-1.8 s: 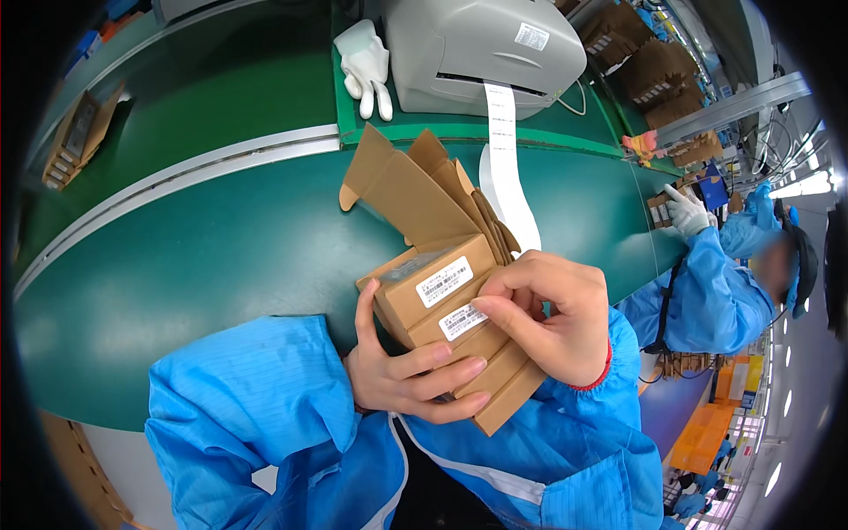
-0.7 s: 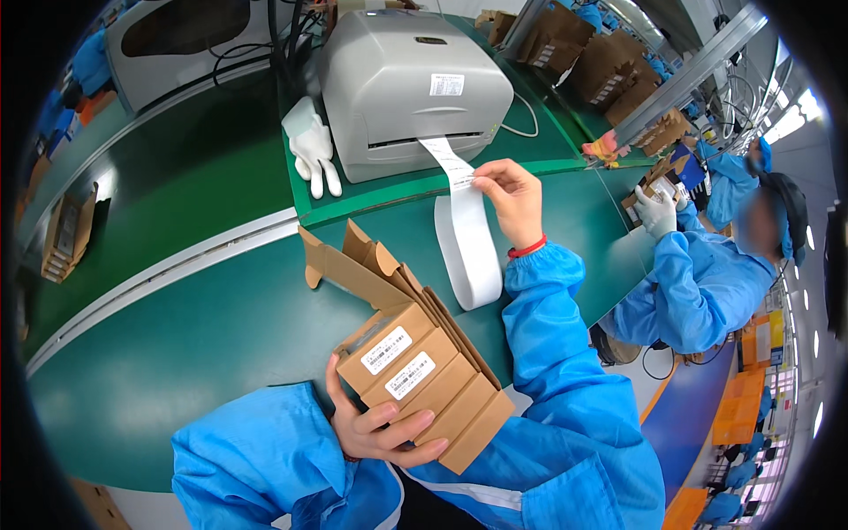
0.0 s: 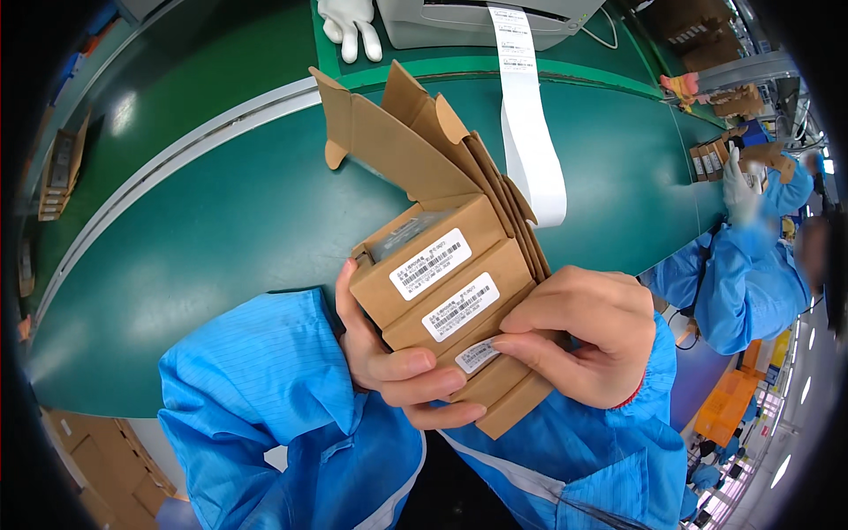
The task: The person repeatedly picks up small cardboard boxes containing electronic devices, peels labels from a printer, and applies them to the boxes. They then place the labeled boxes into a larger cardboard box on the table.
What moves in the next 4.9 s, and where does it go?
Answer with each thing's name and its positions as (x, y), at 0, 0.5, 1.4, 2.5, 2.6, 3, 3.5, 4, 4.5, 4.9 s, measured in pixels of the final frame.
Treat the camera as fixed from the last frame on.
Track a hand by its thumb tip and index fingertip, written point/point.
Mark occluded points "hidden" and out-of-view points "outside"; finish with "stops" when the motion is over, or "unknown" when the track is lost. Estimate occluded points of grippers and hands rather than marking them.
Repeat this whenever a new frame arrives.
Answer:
white label backing strip: (529, 132) (529, 132) (529, 132) (529, 132) (529, 132) (529, 132) (529, 132) (520, 127) (528, 117) (539, 174)
white barcode label: (460, 306) (450, 314) (458, 317) (454, 301) (455, 299) (459, 288) (445, 300) (440, 284) (430, 275) (422, 270)
white barcode label: (480, 354) (466, 360) (478, 356) (483, 340) (485, 337) (489, 328) (479, 339) (468, 319) (460, 315) (462, 315)
white barcode label: hidden hidden hidden (613, 146) (588, 331) (501, 378) (505, 372) (487, 349) (482, 346) (487, 352)
white barcode label: hidden hidden hidden hidden hidden hidden hidden (516, 66) (534, 62) (530, 398)
left hand: (477, 372)/(480, 407) (467, 358)/(475, 400) (470, 359)/(477, 403) (467, 363)/(476, 397) (470, 367)/(475, 399) (478, 366)/(492, 397) (477, 357)/(487, 393) (461, 360)/(477, 370) (456, 355)/(471, 375) (459, 365)/(468, 388)
right hand: (502, 337)/(514, 327) (498, 338)/(504, 332) (485, 344)/(506, 325) (629, 166)/(639, 150) (613, 312)/(615, 309) (517, 369)/(535, 360) (512, 367)/(521, 353) (519, 76)/(520, 53) (552, 80)/(556, 73) (541, 394)/(557, 374)

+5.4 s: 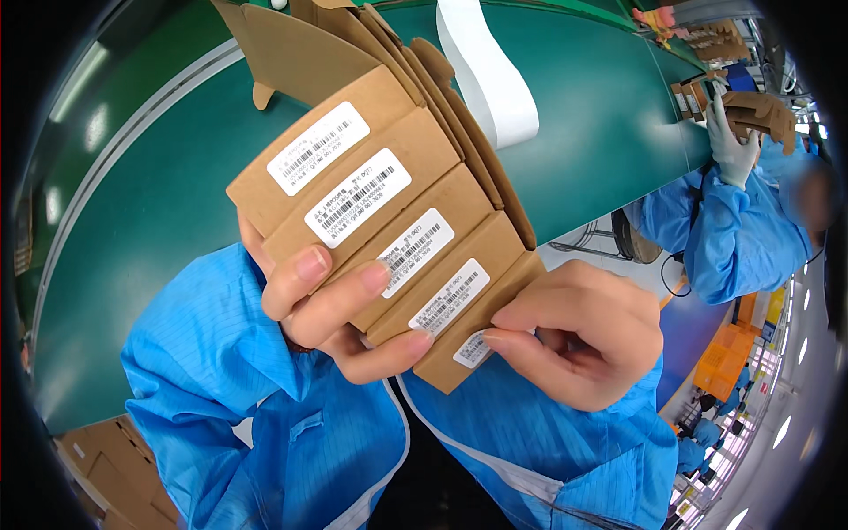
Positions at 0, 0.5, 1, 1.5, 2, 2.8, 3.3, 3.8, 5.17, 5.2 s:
stack of small cardboard boxes: (391, 225) (384, 234) (392, 227) (438, 241) (399, 223) (454, 221) (406, 204) (375, 237) (299, 195) (269, 189)
white barcode label: (358, 197) (351, 213) (364, 217) (430, 221) (398, 212) (410, 194) (401, 195) (342, 225) (306, 176) (276, 169)
white barcode label: (413, 250) (407, 267) (425, 272) (456, 274) (441, 260) (432, 247) (441, 250) (353, 269) (347, 217) (315, 208)
white barcode label: (448, 298) (440, 314) (461, 322) (463, 323) (459, 312) (468, 307) (474, 304) (447, 345) (385, 261) (351, 246)
white barcode label: (474, 348) (477, 346) (494, 351) (484, 348) (471, 344) (487, 343) (497, 343) (459, 385) (413, 301) (383, 285)
left hand: (434, 322)/(425, 346) (429, 326)/(413, 364) (443, 331)/(422, 366) (461, 307)/(425, 316) (427, 281)/(397, 282) (449, 253)/(403, 267) (412, 272)/(400, 306) (340, 374)/(326, 308) (368, 307)/(351, 301) (343, 296)/(320, 286)
right hand: (491, 334)/(510, 322) (511, 288)/(538, 253) (520, 312)/(528, 284) (539, 382)/(539, 356) (547, 313)/(475, 243) (575, 394)/(539, 336) (542, 390)/(507, 203) (494, 420)/(480, 331) (242, 60)/(206, 45) (222, 51)/(180, 46)

